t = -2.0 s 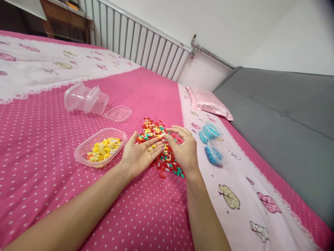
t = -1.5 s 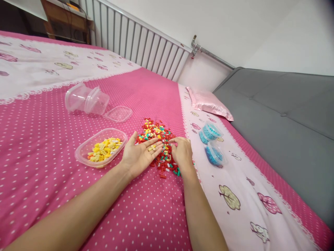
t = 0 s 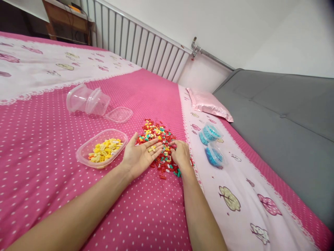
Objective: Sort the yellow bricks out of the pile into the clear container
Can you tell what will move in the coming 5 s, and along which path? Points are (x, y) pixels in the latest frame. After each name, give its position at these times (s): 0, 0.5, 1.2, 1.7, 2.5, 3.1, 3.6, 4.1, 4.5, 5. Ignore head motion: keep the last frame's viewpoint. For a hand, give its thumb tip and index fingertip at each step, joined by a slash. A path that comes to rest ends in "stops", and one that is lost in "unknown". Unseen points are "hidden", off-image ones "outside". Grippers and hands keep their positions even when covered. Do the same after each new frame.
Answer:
right hand: (172, 149)/(169, 145) (171, 148)/(169, 147) (170, 139)/(172, 138) (175, 144)/(171, 144) (170, 147)/(168, 147) (172, 135)/(170, 131) (165, 149)/(165, 145) (167, 149)/(165, 148) (169, 147)/(167, 147) (170, 134)/(169, 134)

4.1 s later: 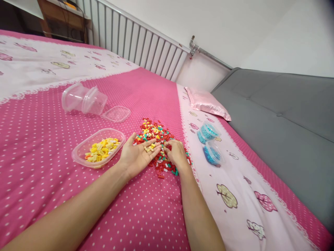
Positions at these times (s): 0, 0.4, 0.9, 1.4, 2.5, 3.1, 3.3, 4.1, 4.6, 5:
right hand: (165, 148)/(163, 147) (167, 146)/(165, 146) (167, 133)/(167, 133) (165, 134)/(161, 131) (167, 145)/(165, 145) (171, 139)/(169, 141) (173, 133)/(170, 135) (173, 142)/(169, 140) (165, 149)/(166, 150) (164, 148)/(166, 150)

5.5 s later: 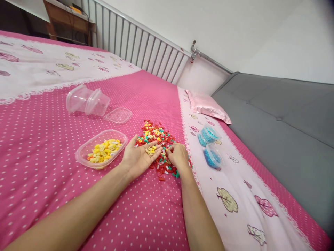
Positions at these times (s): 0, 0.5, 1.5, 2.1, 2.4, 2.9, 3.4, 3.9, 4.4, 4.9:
right hand: (168, 150)/(167, 154) (170, 142)/(168, 143) (167, 149)/(168, 151) (170, 150)/(168, 151) (171, 150)/(168, 151) (168, 142)/(167, 142) (171, 139)/(167, 134) (171, 148)/(169, 148) (167, 149)/(161, 144) (165, 150)/(163, 146)

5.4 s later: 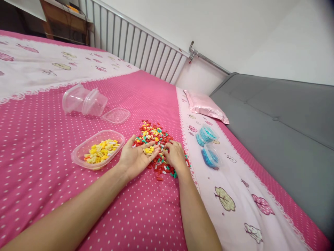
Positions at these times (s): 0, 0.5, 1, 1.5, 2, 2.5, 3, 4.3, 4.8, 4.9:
right hand: (164, 150)/(163, 148) (165, 149)/(164, 148) (164, 149)/(163, 148) (171, 133)/(169, 131) (171, 137)/(168, 134) (167, 152)/(168, 152) (171, 148)/(170, 148) (161, 149)/(163, 150) (166, 147)/(166, 147) (168, 144)/(168, 144)

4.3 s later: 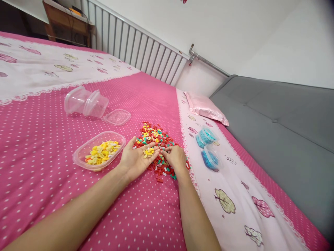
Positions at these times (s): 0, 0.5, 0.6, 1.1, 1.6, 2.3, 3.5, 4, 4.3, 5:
right hand: (162, 151)/(164, 152) (167, 149)/(167, 149) (168, 146)/(168, 146) (169, 136)/(169, 133) (166, 146)/(162, 144) (172, 148)/(170, 147) (164, 151)/(159, 149) (162, 152)/(159, 150) (159, 154)/(157, 147) (161, 153)/(160, 151)

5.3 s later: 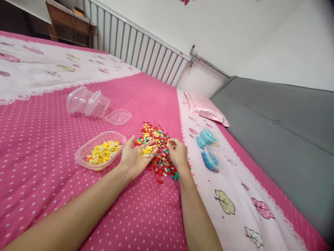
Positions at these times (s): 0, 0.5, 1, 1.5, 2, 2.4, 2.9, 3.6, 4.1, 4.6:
handful of yellow bricks: (147, 151) (149, 153) (149, 153) (149, 153) (149, 153) (146, 149) (125, 137) hidden hidden hidden
left hand: (137, 138)/(154, 142) (139, 138)/(156, 142) (139, 139)/(156, 143) (140, 138)/(156, 142) (142, 140)/(156, 141) (147, 142)/(153, 139) (129, 130)/(129, 126) (107, 110)/(118, 124) (103, 121)/(111, 113) (87, 235)/(98, 201)
right hand: (167, 144)/(167, 141) (168, 137)/(165, 132) (165, 157)/(162, 157) (165, 146)/(165, 145) (162, 142)/(159, 136) (165, 140)/(163, 136) (164, 142)/(162, 139) (162, 144)/(161, 140) (162, 150)/(164, 142) (197, 228)/(207, 212)

